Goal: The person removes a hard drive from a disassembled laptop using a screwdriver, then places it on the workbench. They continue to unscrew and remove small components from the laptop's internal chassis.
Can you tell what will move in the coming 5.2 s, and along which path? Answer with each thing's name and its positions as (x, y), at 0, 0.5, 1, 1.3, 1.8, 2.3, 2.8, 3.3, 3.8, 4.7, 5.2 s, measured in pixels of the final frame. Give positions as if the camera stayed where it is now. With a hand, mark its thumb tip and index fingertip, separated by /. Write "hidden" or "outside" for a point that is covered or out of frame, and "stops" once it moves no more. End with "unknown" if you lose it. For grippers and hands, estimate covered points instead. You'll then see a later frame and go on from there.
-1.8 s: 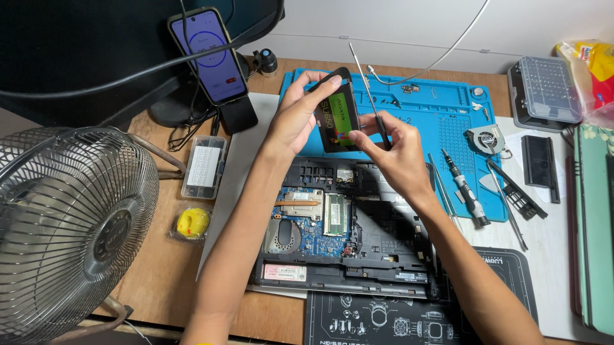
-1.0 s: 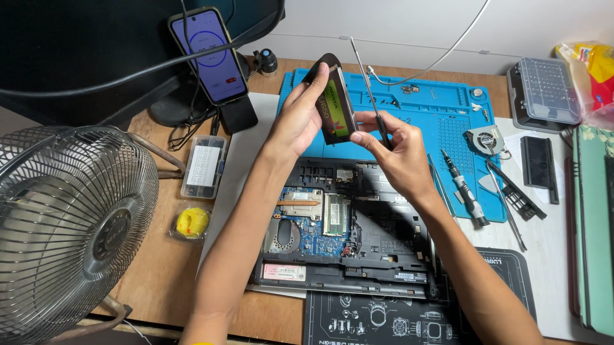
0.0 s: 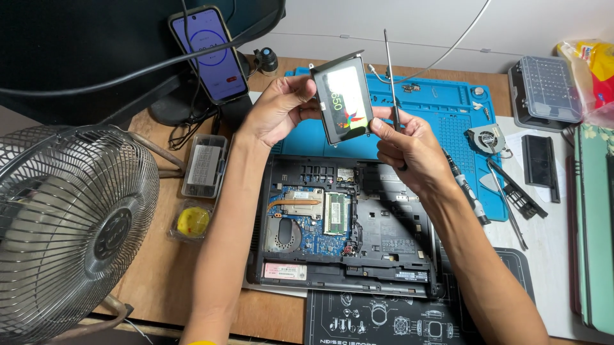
black drive caddy: (343, 98) (343, 97) (344, 104) (343, 107) (351, 96) (351, 94) (353, 100) (356, 101) (354, 103) (361, 99) (362, 102)
left hand: (318, 84)/(324, 85) (322, 95)/(326, 90) (321, 105)/(328, 98) (321, 107)/(328, 100) (328, 111)/(337, 100) (328, 118)/(340, 106) (327, 124)/(339, 113) (331, 127)/(345, 114) (328, 123)/(345, 107) (355, 119)/(339, 100) (345, 112)/(332, 99)
right hand: (371, 124)/(365, 113) (372, 121)/(369, 111) (372, 130)/(368, 116) (372, 135)/(366, 120) (374, 125)/(371, 110) (377, 126)/(373, 110) (378, 137)/(372, 116) (382, 137)/(376, 118) (377, 135)/(372, 115) stops

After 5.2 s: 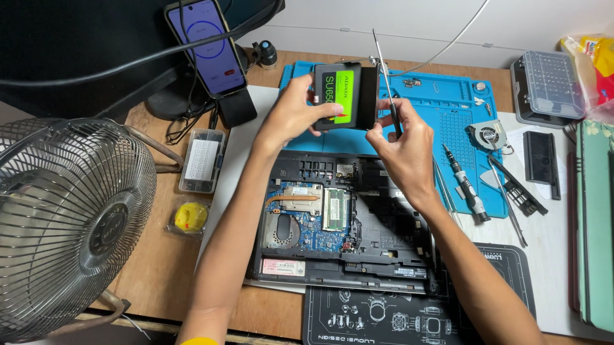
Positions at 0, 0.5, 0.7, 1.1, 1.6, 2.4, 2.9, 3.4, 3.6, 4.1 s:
ADATA SSD with green label: (337, 96) (281, 96) (291, 100) (320, 108) (338, 129) (337, 121) (465, 132) (486, 142) (478, 141) (478, 141)
black drive caddy: (365, 98) (343, 116) (342, 128) (342, 128) (339, 114) (341, 104) (467, 117) (487, 125) (479, 122) (479, 122)
long screwdriver with black handle: (390, 93) (373, 106) (369, 105) (372, 105) (363, 119) (365, 91) (506, 124) (534, 118) (479, 121) (418, 133)
left hand: (347, 108)/(334, 95) (281, 72)/(281, 88) (289, 75)/(284, 95) (313, 103)/(311, 96) (316, 119)/(320, 103) (325, 112)/(320, 81) (455, 118)/(456, 92) (448, 119)/(455, 114) (363, 115)/(368, 114) (283, 111)/(283, 117)
right hand: (377, 129)/(376, 106) (370, 133)/(368, 115) (366, 130)/(368, 116) (375, 123)/(372, 123) (368, 132)/(373, 129) (354, 118)/(357, 116) (489, 131)/(495, 122) (519, 138)/(537, 126) (479, 147)/(487, 140) (444, 152)/(436, 134)

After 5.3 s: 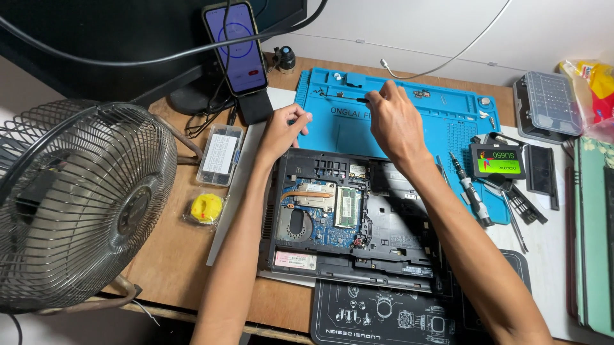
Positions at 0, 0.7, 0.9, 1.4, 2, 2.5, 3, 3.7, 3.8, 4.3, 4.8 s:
long screwdriver with black handle: (355, 99) (353, 97) (355, 104) (343, 123) (352, 113) (350, 99) (350, 101) (333, 122) (344, 114) (354, 100) (338, 116)
bunch of small black screws: (322, 93) (320, 92) (327, 96) (312, 119) hidden hidden hidden hidden hidden hidden hidden
left hand: (312, 116)/(309, 126) (299, 114)/(301, 107) (298, 105)/(298, 96) (283, 92)/(310, 112) (300, 101)/(287, 136) (281, 93)/(278, 129) (289, 95)/(293, 131) (292, 100)/(283, 128) (294, 99)/(283, 132) (282, 95)/(274, 128) (282, 87)/(279, 127)
right hand: (372, 102)/(369, 100) (369, 103)/(365, 100) (372, 110)/(367, 106) (360, 126)/(353, 121) (373, 115)/(368, 110) (367, 105)/(364, 101) (366, 107)/(364, 102) (350, 125)/(344, 121) (363, 118)/(357, 112) (370, 107)/(367, 102) (356, 123)/(350, 116)

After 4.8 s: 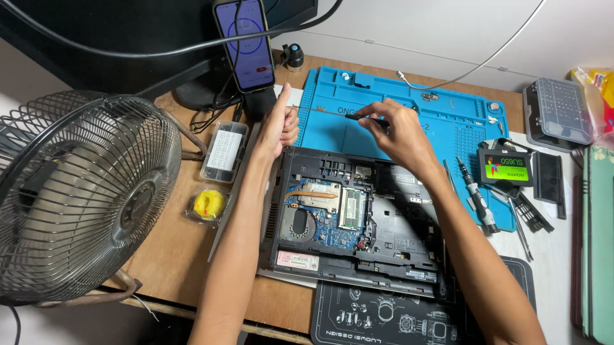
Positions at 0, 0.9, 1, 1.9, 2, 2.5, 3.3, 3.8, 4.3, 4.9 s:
long screwdriver with black handle: (345, 115) (439, 171) (449, 174) (440, 177) (440, 178) (439, 175) (446, 175) (453, 177) (451, 174) (464, 170)
left hand: (289, 84)/(285, 124) (343, 101)/(323, 138) (383, 134)/(368, 176) (407, 174)/(410, 212) (409, 176)/(411, 214) (409, 177)/(413, 217) (397, 173)/(416, 193) (384, 172)/(415, 177) (395, 181)/(417, 159) (414, 188)/(425, 174)
right hand: (363, 122)/(357, 115) (459, 188)/(455, 177) (469, 191)/(465, 180) (459, 195)/(456, 184) (460, 195)/(457, 185) (460, 193)/(457, 183) (464, 193)/(463, 181) (468, 192)/(467, 182) (469, 192)/(467, 180) (484, 192)/(486, 179)

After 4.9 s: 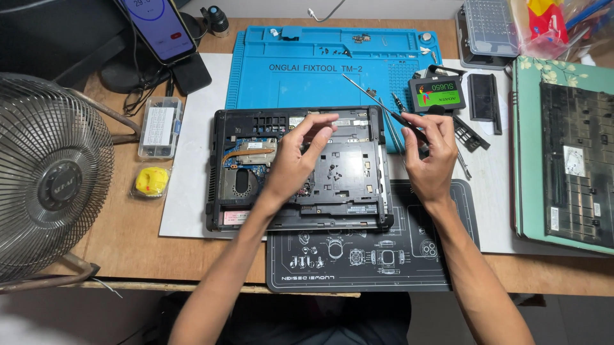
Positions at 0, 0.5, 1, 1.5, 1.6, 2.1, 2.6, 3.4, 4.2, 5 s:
long screwdriver with black handle: (386, 108) (422, 118) (417, 120) (404, 127) (402, 127) (401, 132) (399, 132) (398, 132) (400, 130) (406, 128)
left hand: (332, 132)/(342, 117) (335, 169)/(341, 166) (336, 157)/(333, 156) (334, 148)/(334, 147) (333, 148)/(335, 147) (333, 146)/(338, 142) (331, 147)/(339, 142) (340, 158)/(343, 122) (249, 100)/(248, 92) (242, 99)/(249, 101)
right hand: (407, 126)/(406, 113) (449, 115)/(461, 109) (447, 117)/(456, 110) (430, 121)/(441, 115) (430, 121)/(439, 115) (428, 124)/(438, 118) (423, 126)/(434, 119) (424, 125)/(439, 118) (427, 123)/(439, 114) (431, 124)/(444, 117)

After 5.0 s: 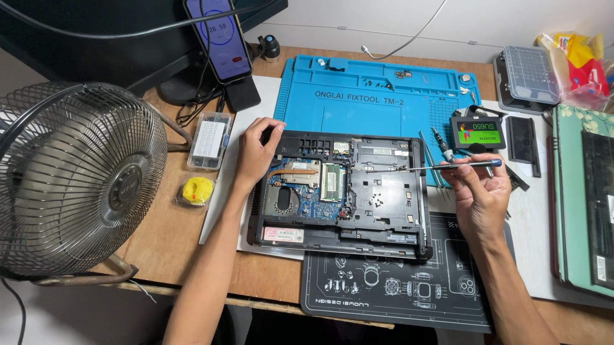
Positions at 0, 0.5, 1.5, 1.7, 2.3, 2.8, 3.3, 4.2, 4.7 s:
long screwdriver with black handle: (436, 168) (439, 168) (305, 253) (303, 253) (294, 258) (299, 251) (311, 266) (349, 265) (349, 265)
left hand: (281, 127)/(286, 128) (282, 127)/(286, 129) (281, 126)/(285, 133) (283, 127)/(286, 135) (283, 127)/(286, 133) (283, 131)/(284, 131) (290, 254)/(287, 242) (283, 249)/(286, 247) (276, 243)/(281, 242)
right hand: (462, 166)/(475, 161) (467, 165)/(485, 160) (336, 249)/(354, 254) (335, 252)/(343, 254) (307, 272)/(321, 251) (317, 251)/(334, 241) (322, 264)/(309, 247) (305, 257)/(299, 252) (322, 256)/(316, 249)

